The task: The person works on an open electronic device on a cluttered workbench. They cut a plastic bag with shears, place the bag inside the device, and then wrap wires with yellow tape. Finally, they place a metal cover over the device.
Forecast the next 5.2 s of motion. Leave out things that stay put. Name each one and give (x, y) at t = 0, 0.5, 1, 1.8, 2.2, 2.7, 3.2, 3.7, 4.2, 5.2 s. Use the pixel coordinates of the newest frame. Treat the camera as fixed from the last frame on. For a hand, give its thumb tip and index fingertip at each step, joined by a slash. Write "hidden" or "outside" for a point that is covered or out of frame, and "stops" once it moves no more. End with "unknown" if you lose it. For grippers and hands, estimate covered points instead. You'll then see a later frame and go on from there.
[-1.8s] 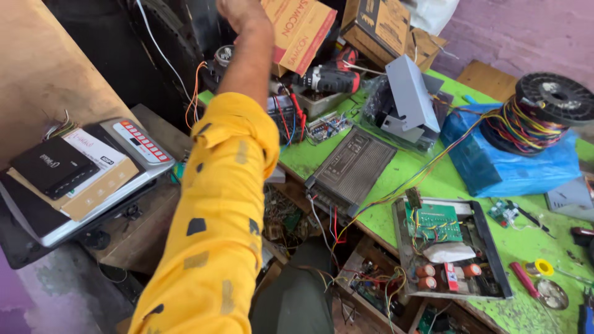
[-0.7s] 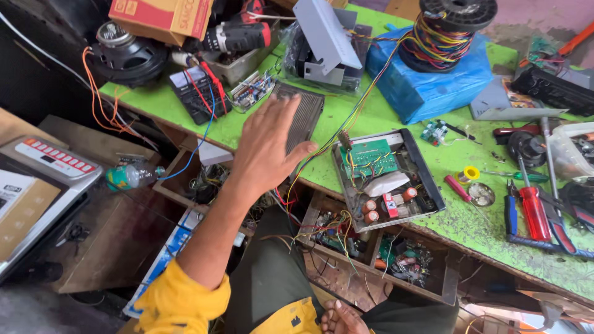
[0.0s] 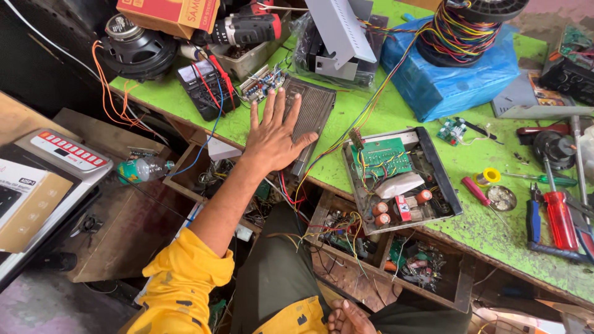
clear plastic bag: hidden hidden hidden hidden hidden hidden (418, 23) (437, 307) outside outside
left hand: (315, 137)/(295, 94) (315, 133)/(298, 94) (324, 138)/(305, 98) (319, 140)/(300, 101) (287, 110)/(268, 80) (416, 5)/outside outside (328, 248)/(338, 245) (388, 292)/(392, 294) (389, 319)/(392, 312)
right hand: (336, 282)/(321, 287) (340, 280)/(325, 283) (351, 283)/(338, 287) (346, 288)/(331, 291) (340, 306)/(324, 309) (357, 318)/(345, 322) (405, 330)/(395, 320) outside outside outside

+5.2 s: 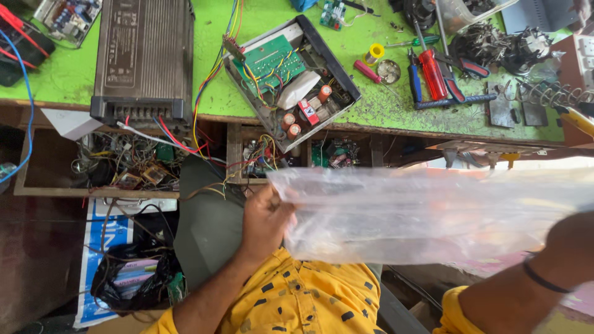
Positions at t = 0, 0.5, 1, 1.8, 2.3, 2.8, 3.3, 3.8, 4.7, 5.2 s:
clear plastic bag: (418, 215) (398, 201) (372, 203) (334, 213) (346, 206) (342, 209) (357, 212) (353, 206) (359, 214) (361, 200)
yellow soldering iron: (577, 121) (577, 121) (577, 121) (577, 121) (577, 121) (582, 129) hidden hidden (447, 105) (434, 55)
left hand: (297, 202)/(298, 196) (256, 176)/(258, 168) (315, 239)/(318, 214) (267, 182)/(267, 173) (285, 194)/(287, 172) (284, 193)/(284, 175) (294, 187)/(293, 166) (300, 200)/(300, 165) (304, 209)/(288, 173) (299, 191)/(277, 142)
right hand: (587, 215)/(568, 229) (519, 215)/(504, 213) (455, 165)/(441, 167) (434, 172)/(428, 169) outside outside (549, 190)/(553, 174) (506, 228)/(525, 214) (409, 149)/(415, 140) (393, 90)/(401, 91)

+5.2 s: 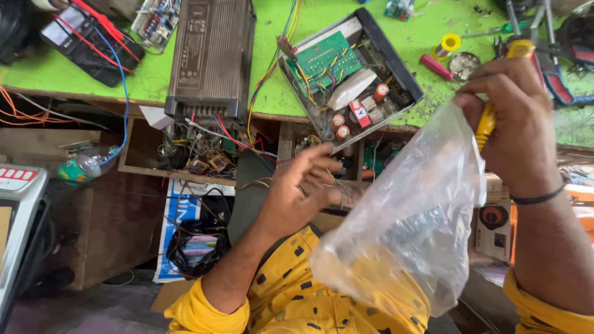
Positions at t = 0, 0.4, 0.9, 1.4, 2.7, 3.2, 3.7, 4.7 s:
clear plastic bag: (408, 218) (406, 202) (362, 170) (374, 174) (390, 191) (387, 188) (384, 192) (378, 197)
yellow soldering iron: (518, 54) (464, 7) (454, 29) hidden (399, 253) (394, 250) (393, 245) (411, 239)
left hand: (336, 201)/(321, 147) (374, 180)/(334, 106) (290, 153)/(293, 134) (296, 185)/(294, 138) (310, 220)/(317, 166) (310, 225)/(313, 159) (309, 228)/(310, 162) (302, 240)/(306, 173)
right hand: (460, 95)/(470, 97) (403, 59)/(411, 58) (383, 78)/(397, 65) unknown

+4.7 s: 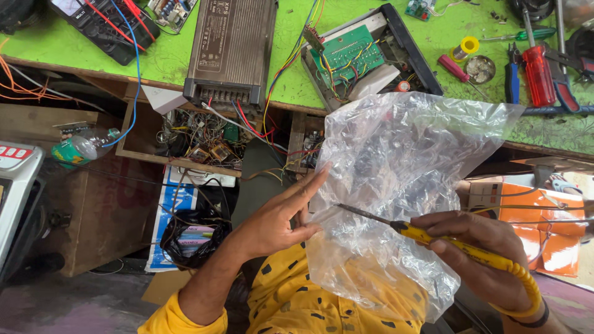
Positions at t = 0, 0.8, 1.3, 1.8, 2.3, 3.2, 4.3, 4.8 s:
clear plastic bag: (394, 195) (391, 203) (390, 213) (395, 229) (386, 240) (380, 240) (288, 179) (289, 190)
yellow soldering iron: (422, 236) (441, 225) (453, 222) (462, 228) (464, 227) (482, 227) outside outside
left hand: (317, 234)/(326, 169) (310, 240)/(320, 181) (313, 254)/(325, 198) (316, 269)/(328, 213) (306, 279)/(318, 221) (289, 283)/(291, 230) (236, 212)/(230, 174) (225, 201)/(222, 165)
right hand: (435, 243)/(432, 235) (457, 227)/(450, 221) (467, 222)/(460, 218) (480, 229)/(473, 221) (477, 225)/(465, 217) (510, 224)/(489, 219) outside outside

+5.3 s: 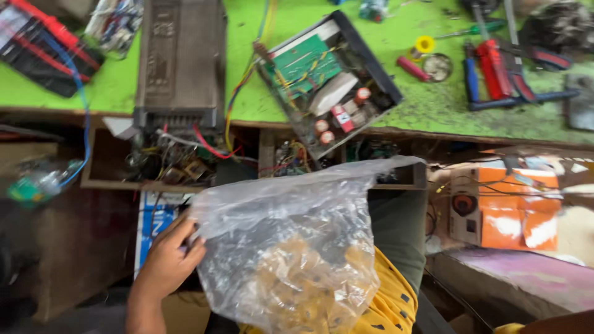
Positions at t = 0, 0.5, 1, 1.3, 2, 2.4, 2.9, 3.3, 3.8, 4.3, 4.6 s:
clear plastic bag: (288, 246) (288, 259) (276, 265) (272, 254) (251, 241) (193, 151) (191, 157) stops
clear plastic strip: hidden (416, 214) (534, 222) (390, 241) (438, 218) (454, 193) (379, 242) (366, 240) (308, 242) (271, 206) (274, 211)
left hand: (204, 241)/(200, 213) (197, 242)/(203, 223) (280, 281)/(282, 255) (326, 275)/(329, 241) (203, 239)/(204, 227) (183, 143)/(171, 131) (273, 262)/(269, 217) (353, 279)/(295, 221) (249, 231)/(257, 222) (207, 208)/(206, 194) (214, 206)/(215, 203)

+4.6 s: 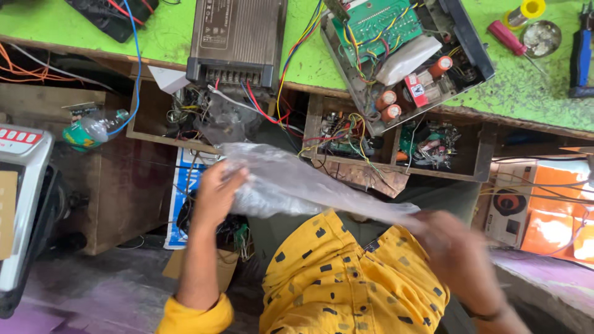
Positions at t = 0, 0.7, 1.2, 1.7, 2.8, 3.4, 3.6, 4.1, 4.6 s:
clear plastic strip: (311, 187) (358, 215) (391, 178) (436, 157) (557, 121) (576, 117) (515, 116) stops
small brown circuit board with wires: (336, 7) (336, 7) (336, 7) (336, 7) (336, 7) outside outside (518, 24) (512, 19)
left hand: (250, 174)/(251, 171) (262, 185)/(265, 182) (233, 156)/(239, 151) (234, 129)/(245, 118) (557, 19)/outside (424, 9)/outside (507, 15)/outside (513, 26)/outside (524, 14)/outside
right hand: (420, 227)/(416, 220) (460, 225)/(456, 212) outside/(593, 174) outside outside outside (510, 24)/outside (520, 53)/outside (517, 33)/outside

